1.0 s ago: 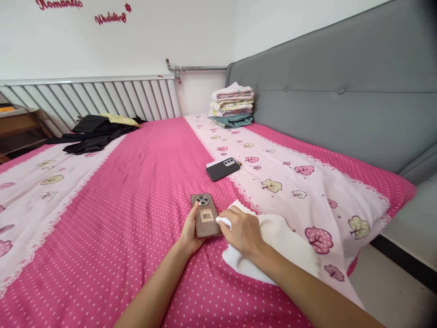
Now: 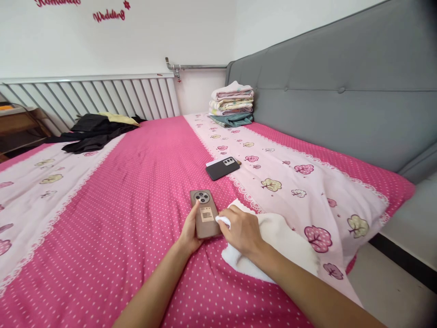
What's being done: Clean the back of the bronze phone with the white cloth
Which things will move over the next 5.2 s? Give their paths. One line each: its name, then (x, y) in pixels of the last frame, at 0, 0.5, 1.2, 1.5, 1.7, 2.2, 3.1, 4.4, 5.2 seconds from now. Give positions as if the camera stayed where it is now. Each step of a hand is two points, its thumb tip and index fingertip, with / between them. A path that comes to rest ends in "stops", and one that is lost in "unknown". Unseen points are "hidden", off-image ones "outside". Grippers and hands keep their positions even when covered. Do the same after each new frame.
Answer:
left hand: (202, 203)/(213, 207) (205, 209)/(217, 211) (208, 213)/(218, 217) stops
right hand: (222, 218)/(220, 217) (227, 207)/(224, 203) (217, 224)/(213, 223) stops

